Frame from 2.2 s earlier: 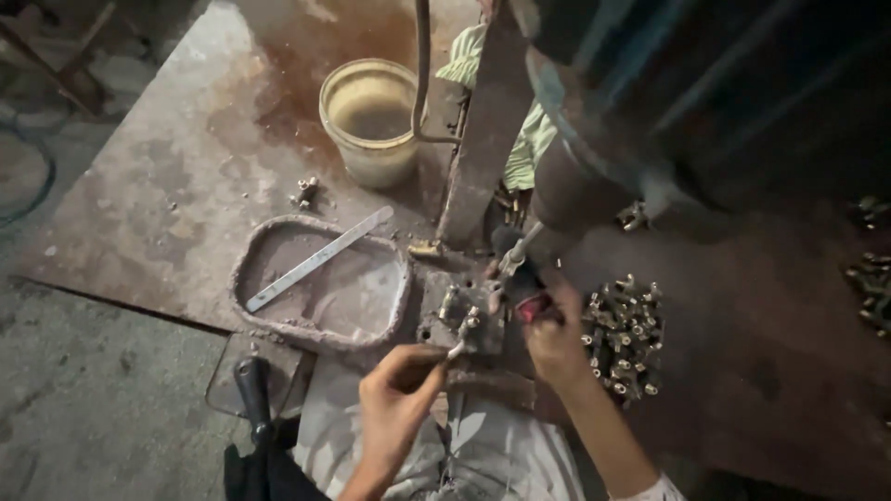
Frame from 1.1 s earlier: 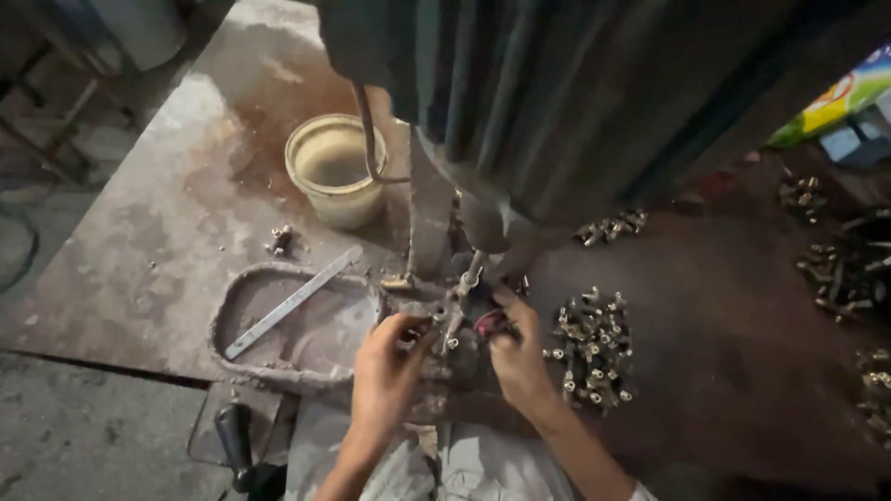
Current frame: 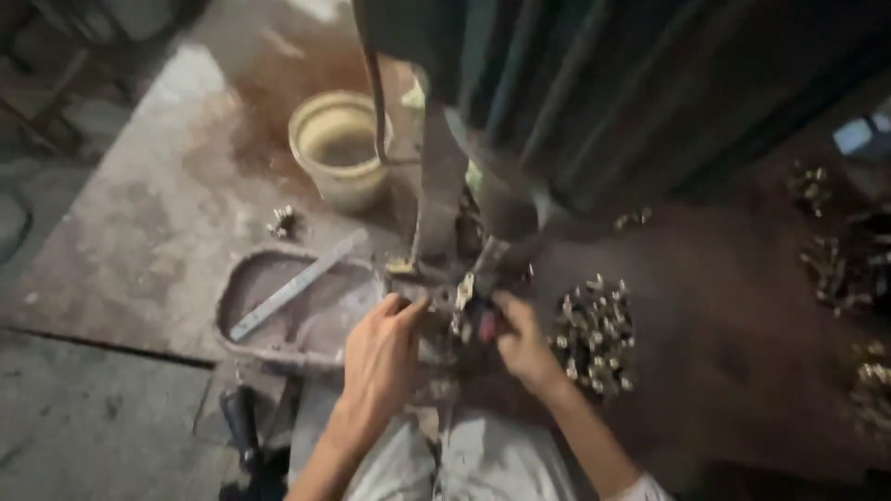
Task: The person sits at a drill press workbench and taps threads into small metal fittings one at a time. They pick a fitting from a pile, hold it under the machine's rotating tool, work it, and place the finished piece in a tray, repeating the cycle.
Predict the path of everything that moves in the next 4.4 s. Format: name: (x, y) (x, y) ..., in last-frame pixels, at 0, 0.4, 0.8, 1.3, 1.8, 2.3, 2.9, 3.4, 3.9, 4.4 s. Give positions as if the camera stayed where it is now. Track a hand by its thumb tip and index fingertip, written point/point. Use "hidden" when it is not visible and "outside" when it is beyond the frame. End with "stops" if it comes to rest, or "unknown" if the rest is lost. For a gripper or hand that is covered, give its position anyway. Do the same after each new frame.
black clamp handle with red end: (483, 317) (468, 350) (478, 331) (473, 330) (481, 317) (489, 308) (493, 293) (487, 313) (495, 322) (484, 318)
small brass fitting: (415, 306) (380, 231) hidden hidden hidden hidden hidden hidden hidden hidden
small brass fitting: hidden hidden hidden hidden (507, 422) (466, 359) (447, 340) stops
left hand: (415, 346)/(428, 310) (362, 260)/(356, 237) (458, 347)/(456, 306) (469, 383)/(473, 363) (513, 421)/(512, 407) (451, 409)/(474, 373) (513, 340)/(513, 333) (343, 375)/(341, 358) (330, 367)/(333, 362) (409, 380)/(408, 366)
right hand: (502, 341)/(497, 307) (503, 377)/(472, 350) (486, 358)/(469, 320) (501, 345)/(504, 335) (501, 324)/(487, 282) (495, 324)/(472, 286) (500, 307)/(489, 266) (501, 342)/(504, 304) (505, 344)/(512, 305) (493, 333)/(497, 301)

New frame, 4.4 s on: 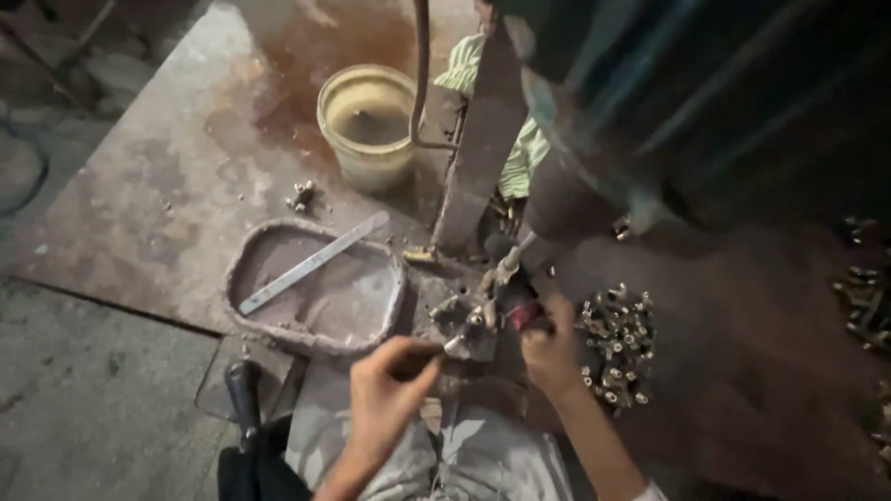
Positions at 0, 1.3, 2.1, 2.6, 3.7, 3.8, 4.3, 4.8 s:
black clamp handle with red end: (519, 306) (514, 303) (498, 360) (504, 332) (501, 310) (497, 307) (528, 291) (531, 277)
small brass fitting: (471, 324) (429, 331) (447, 325) hidden hidden hidden hidden hidden
small brass fitting: hidden hidden hidden hidden hidden (600, 331) (558, 401) (478, 316)
left hand: (438, 359)/(439, 345) (432, 346)/(427, 318) (452, 324)/(453, 286) (401, 267)/(409, 234) (601, 341)/(610, 317) (580, 354)/(583, 329) (550, 410)/(568, 380) (480, 357)/(495, 320)
right hand: (527, 322)/(535, 291) (520, 320)/(521, 283) (526, 373)/(528, 329) (526, 359)/(505, 326) (527, 322)/(538, 288) (515, 329)/(526, 288) (523, 302)/(506, 269) (540, 299)/(529, 257)

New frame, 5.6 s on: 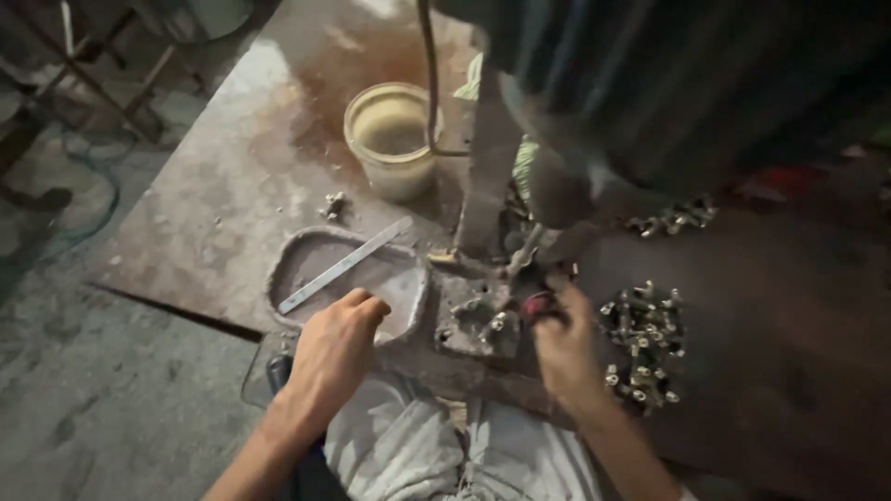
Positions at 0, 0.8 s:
left hand: (371, 326)/(384, 315) (444, 365)/(443, 350)

